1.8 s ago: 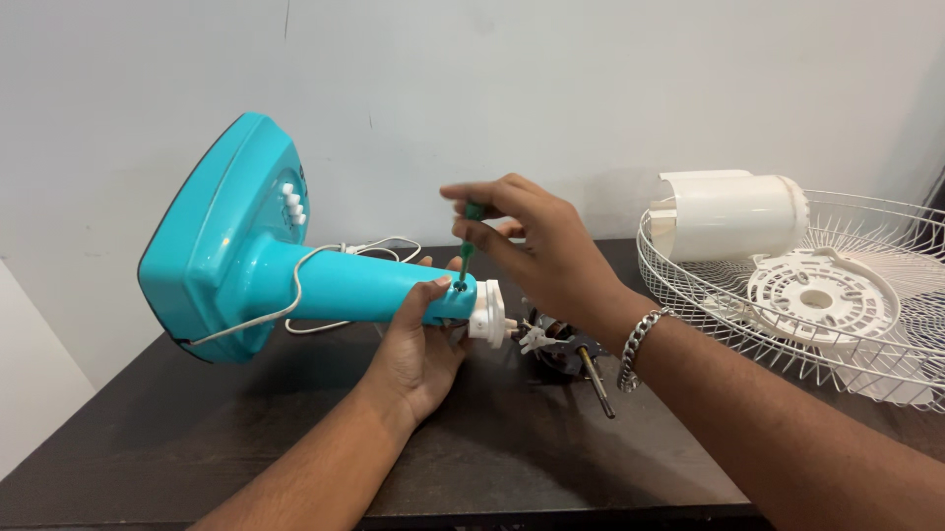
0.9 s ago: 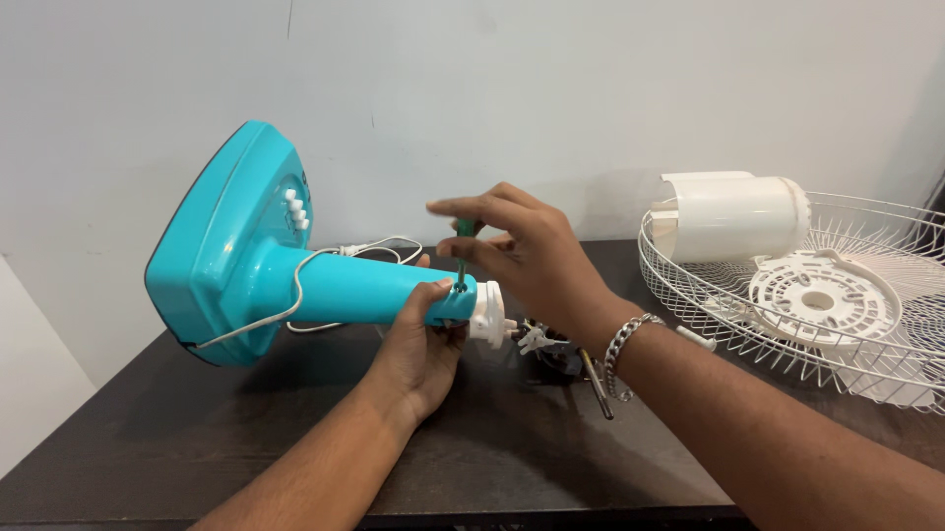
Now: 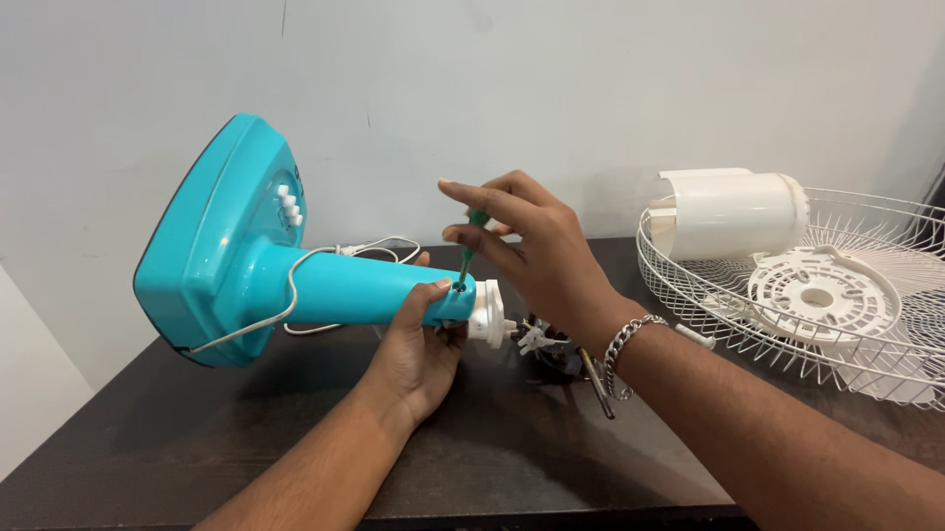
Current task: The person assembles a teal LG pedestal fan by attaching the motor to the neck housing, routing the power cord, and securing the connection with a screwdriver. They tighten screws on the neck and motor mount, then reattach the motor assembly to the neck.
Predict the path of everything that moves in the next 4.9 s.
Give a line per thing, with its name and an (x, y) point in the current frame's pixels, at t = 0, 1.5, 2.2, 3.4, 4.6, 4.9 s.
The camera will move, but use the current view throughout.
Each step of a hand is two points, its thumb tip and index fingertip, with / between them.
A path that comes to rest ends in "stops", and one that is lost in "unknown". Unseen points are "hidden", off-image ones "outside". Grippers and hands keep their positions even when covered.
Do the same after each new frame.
teal fan base with neck: (261, 265) (264, 268) (263, 271) (282, 278) (265, 290) (265, 290)
green-handled screwdriver: (471, 242) (467, 241) (467, 242) (542, 178) (571, 292) (605, 270)
left hand: (440, 287)/(424, 255) (443, 285)/(432, 262) (440, 289)/(430, 259) (441, 279)/(450, 287) (527, 300)/(558, 207) (516, 268)/(485, 242)
right hand: (454, 241)/(439, 193) (454, 241)/(437, 201) (457, 245)/(433, 187) (521, 178)/(505, 172) (523, 280)/(520, 302) (564, 261)/(555, 282)

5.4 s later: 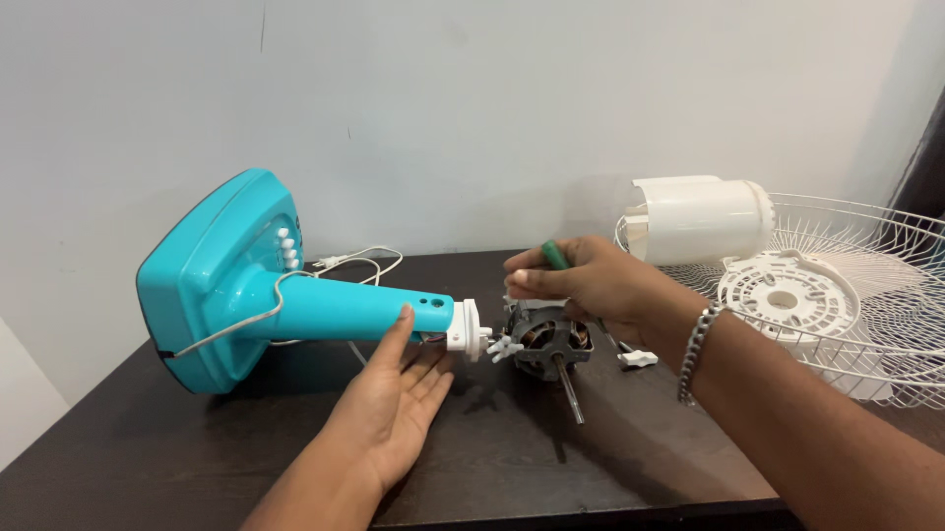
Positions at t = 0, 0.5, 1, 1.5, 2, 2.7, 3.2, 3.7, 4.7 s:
green-handled screwdriver: (563, 267) (504, 259) (480, 268) (457, 270) (444, 276) (515, 272) (478, 258) (525, 279) (515, 256)
long metal bolt: hidden hidden (433, 300) hidden hidden (462, 259) (453, 279) (446, 242) (499, 250)
left hand: (403, 317)/(424, 332) (423, 301)/(431, 314) (421, 304)/(429, 311) (423, 300)/(435, 309) (421, 300)/(437, 307) (439, 321)/(420, 330) (463, 291)/(458, 266) (445, 249)/(441, 246) (483, 268)/(498, 246)
right hand: (522, 276)/(514, 275) (474, 268)/(471, 277) (447, 304)/(453, 289) (439, 303)/(451, 288) (430, 297)/(462, 297) (452, 227)/(468, 265) (457, 265)/(469, 301) (496, 241)/(461, 251) (519, 225)/(473, 235)

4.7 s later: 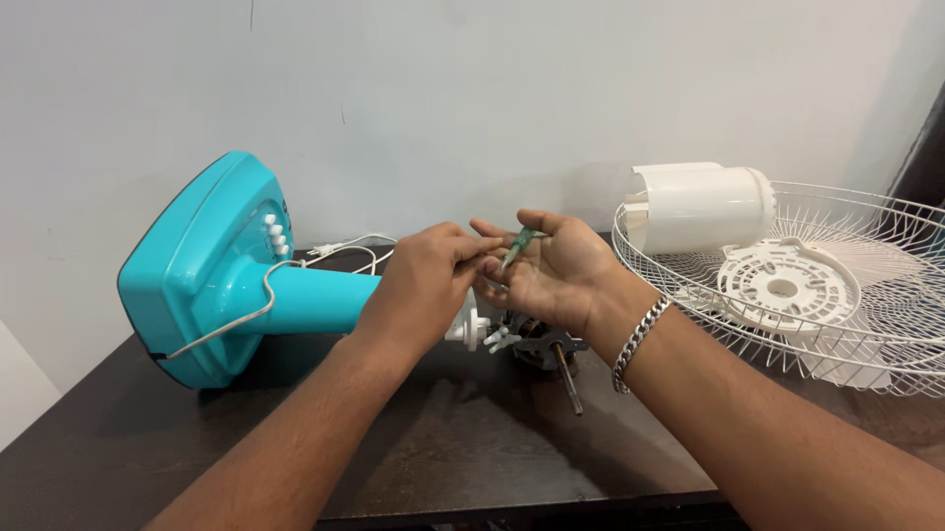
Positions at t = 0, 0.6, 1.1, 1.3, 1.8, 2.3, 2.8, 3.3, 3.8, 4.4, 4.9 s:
green-handled screwdriver: (517, 246) (510, 241) (499, 237) (508, 229) (500, 233) (505, 241) (512, 226) (520, 273) (525, 261) (530, 258) (564, 273)
long metal bolt: (501, 240) (494, 253) (488, 250) (486, 249) (483, 251) (481, 253) (478, 255) (442, 222) (458, 227) (474, 229) (473, 227)
left hand: (484, 259)/(499, 237) (487, 258)/(497, 243) (485, 254)/(494, 243) (480, 254)/(489, 234) (486, 260)/(493, 244) (480, 270)/(474, 263) (469, 271)/(468, 258) (450, 233)/(447, 228) (456, 239)/(418, 225) (467, 243)/(419, 220) (473, 242)/(420, 215)
right hand: (521, 215)/(474, 225) (516, 216)/(479, 239) (509, 211)/(468, 239) (509, 220)/(483, 237) (510, 231)/(459, 235) (519, 240)/(468, 235) (522, 218)/(468, 218) (520, 183)/(494, 183) (530, 169)/(490, 222) (559, 165)/(492, 224) (561, 158)/(531, 230)

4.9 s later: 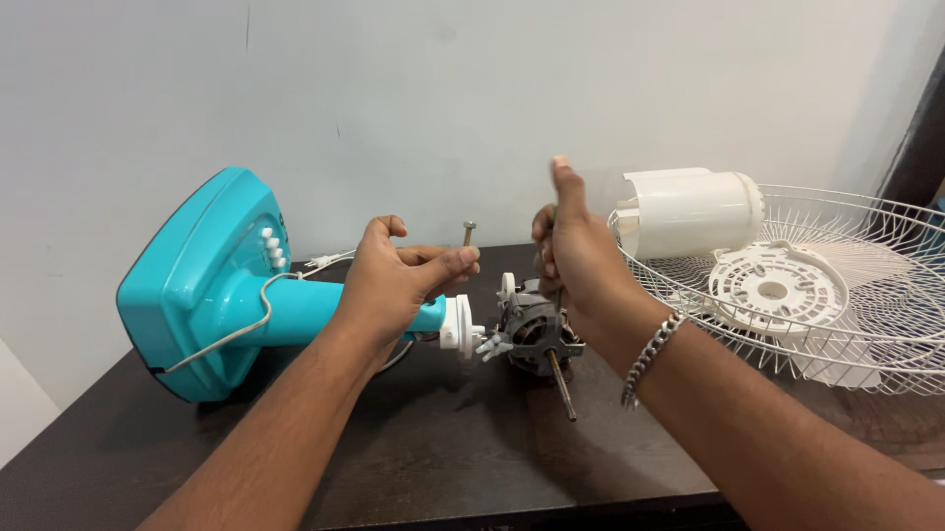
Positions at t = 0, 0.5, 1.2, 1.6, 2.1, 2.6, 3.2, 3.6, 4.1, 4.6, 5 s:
teal fan base with neck: (239, 299) (239, 299) (239, 299) (239, 299) (239, 304) (244, 293) (222, 286) (218, 285) (214, 278) (176, 273) (198, 275)
green-handled screwdriver: (558, 280) (608, 259) (674, 330) (672, 337) (595, 306) (593, 327) (586, 330) (593, 306) (599, 318) (607, 325) (612, 331)
metal fan motor assembly: (537, 330) (537, 330) (537, 330) (537, 330) (536, 331) (540, 337) (535, 335) (542, 312) (536, 301) stops
long metal bolt: (468, 236) (543, 270) (643, 322) (646, 334) hidden hidden hidden hidden hidden hidden hidden
left hand: (468, 251)/(416, 225) (536, 272)/(503, 221) (523, 283)/(488, 273) (454, 350)/(429, 386) (374, 282)/(402, 306) (383, 287)/(400, 301) (359, 291)/(370, 295) (361, 289)/(384, 284) (356, 280)/(381, 268) (375, 283)/(365, 256) (369, 271)/(391, 274)
right hand: (554, 167)/(525, 238) (555, 274)/(552, 270) (648, 338)/(661, 339) (651, 355)/(658, 337) (551, 338)/(560, 266) (565, 409)/(525, 290) (531, 375)/(534, 295) (546, 329)/(557, 278) (552, 258)/(547, 285) (553, 248)/(567, 303) (555, 240)/(574, 294)

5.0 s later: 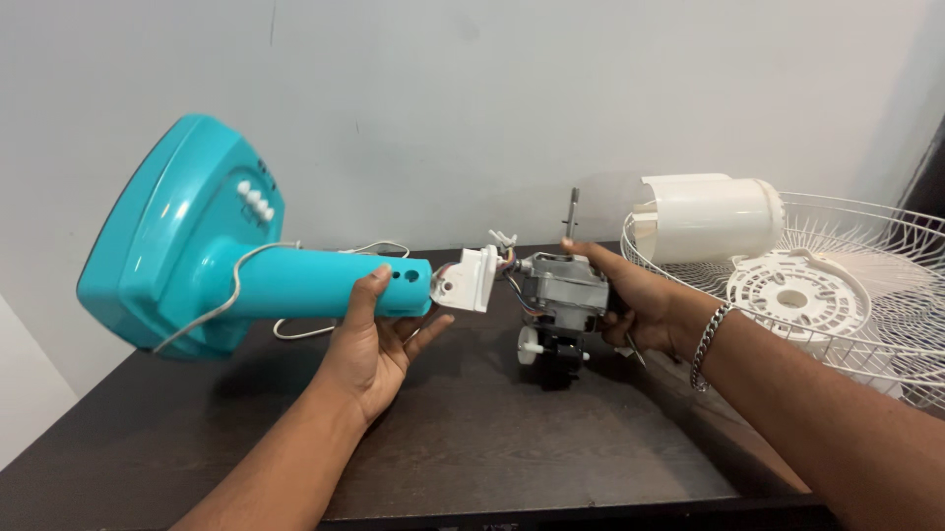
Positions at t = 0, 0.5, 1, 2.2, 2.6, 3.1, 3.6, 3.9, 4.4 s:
teal fan base with neck: (220, 265) (231, 275) (241, 277) (263, 262) (258, 266) (263, 247) (264, 244) (278, 239) (284, 241)
green-handled screwdriver: (628, 336) (596, 286) (593, 286) (585, 286) (584, 293) (586, 286) hidden hidden hidden
metal fan motor assembly: (560, 304) (546, 305) (544, 291) (542, 308) (542, 314) (548, 312) (553, 323) stops
left hand: (386, 268)/(406, 271) (384, 269)/(415, 271) (396, 276)/(414, 278) (427, 303)/(415, 276) (428, 306)/(414, 274) (426, 316)/(416, 276) (430, 336)/(422, 283) (426, 335)/(426, 288) (425, 341)/(429, 290)
right hand: (572, 243)/(590, 297) (550, 288)/(545, 274) (538, 307)/(547, 248) (555, 275)/(549, 284) (558, 277)/(551, 306) (565, 274)/(546, 300) (568, 280)/(560, 310) stops

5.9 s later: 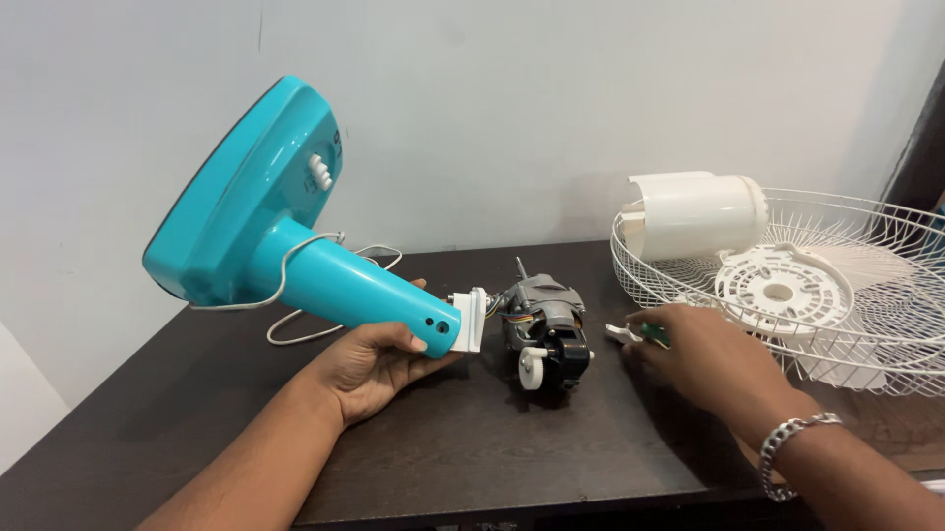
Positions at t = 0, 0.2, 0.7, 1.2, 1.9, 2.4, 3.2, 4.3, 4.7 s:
green-handled screwdriver: (656, 335) (639, 338) (628, 261) (495, 299) (458, 311) (445, 325) (472, 315) (480, 290) (672, 306)
white wing screw: (622, 335) (612, 335) (592, 262) (458, 308) (435, 314) (429, 324) stops
right hand: (634, 350)/(630, 328) (626, 351)/(623, 330) (578, 272)/(577, 272) (458, 320)/(465, 306) (441, 334)/(453, 309) (425, 348)/(441, 313) (437, 350)/(452, 296) (435, 328)/(460, 289) (651, 331)/(649, 327)

